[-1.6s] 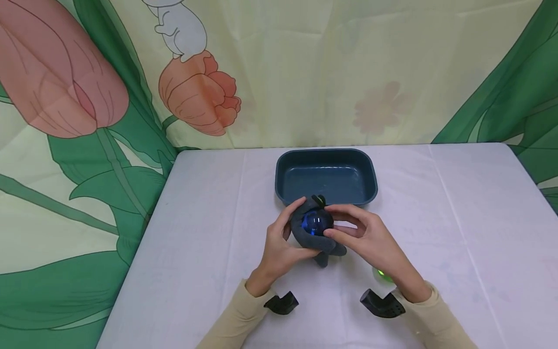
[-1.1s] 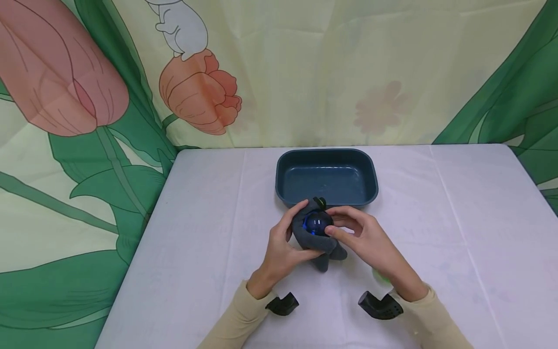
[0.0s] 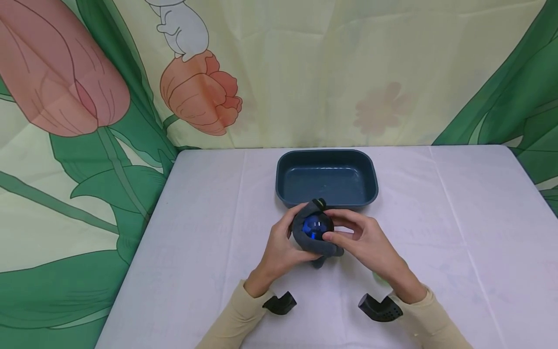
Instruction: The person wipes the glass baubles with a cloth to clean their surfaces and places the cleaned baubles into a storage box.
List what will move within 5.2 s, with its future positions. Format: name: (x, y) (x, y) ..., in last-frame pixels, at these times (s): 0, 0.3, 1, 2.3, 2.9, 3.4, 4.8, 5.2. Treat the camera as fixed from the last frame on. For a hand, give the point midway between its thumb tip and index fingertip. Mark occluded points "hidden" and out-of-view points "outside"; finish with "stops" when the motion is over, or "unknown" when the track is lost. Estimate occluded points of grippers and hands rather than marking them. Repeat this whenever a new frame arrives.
right hand: (328, 226) (329, 225) (329, 224) (332, 229) (330, 234) (331, 228) (329, 235) (328, 237)

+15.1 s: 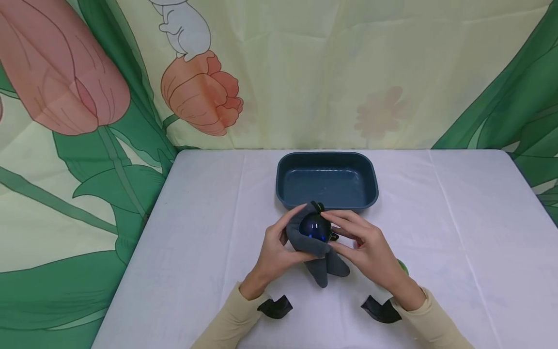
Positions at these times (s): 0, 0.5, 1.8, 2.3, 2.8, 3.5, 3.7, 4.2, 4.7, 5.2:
blue glass bauble: (316, 229) (316, 230) (319, 230) (319, 228) (323, 225) (330, 210) (330, 203) (326, 188) (322, 183) (314, 185)
dark gray cleaning cloth: (312, 247) (313, 247) (312, 247) (309, 246) (305, 243) (300, 240) (299, 240) (297, 239) (296, 239) hidden
left hand: (315, 230) (315, 229) (315, 229) (312, 228) (307, 226) (301, 227) (301, 227) stops
right hand: (330, 233) (328, 237) (328, 236) (326, 233) (328, 229) (334, 212) (333, 205) (328, 193) (322, 185) (315, 187)

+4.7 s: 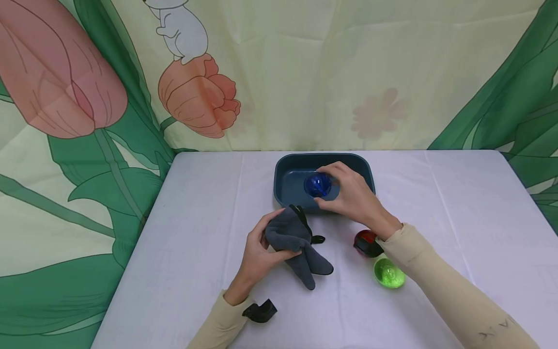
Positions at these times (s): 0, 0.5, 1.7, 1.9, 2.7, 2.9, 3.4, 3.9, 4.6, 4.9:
blue glass bauble: (318, 184) (311, 186) (303, 190) (303, 190) (296, 198) stops
right hand: (319, 187) (313, 188) (304, 190) (304, 190) (308, 185) (312, 185) (322, 190) (336, 201) (358, 225) (360, 234)

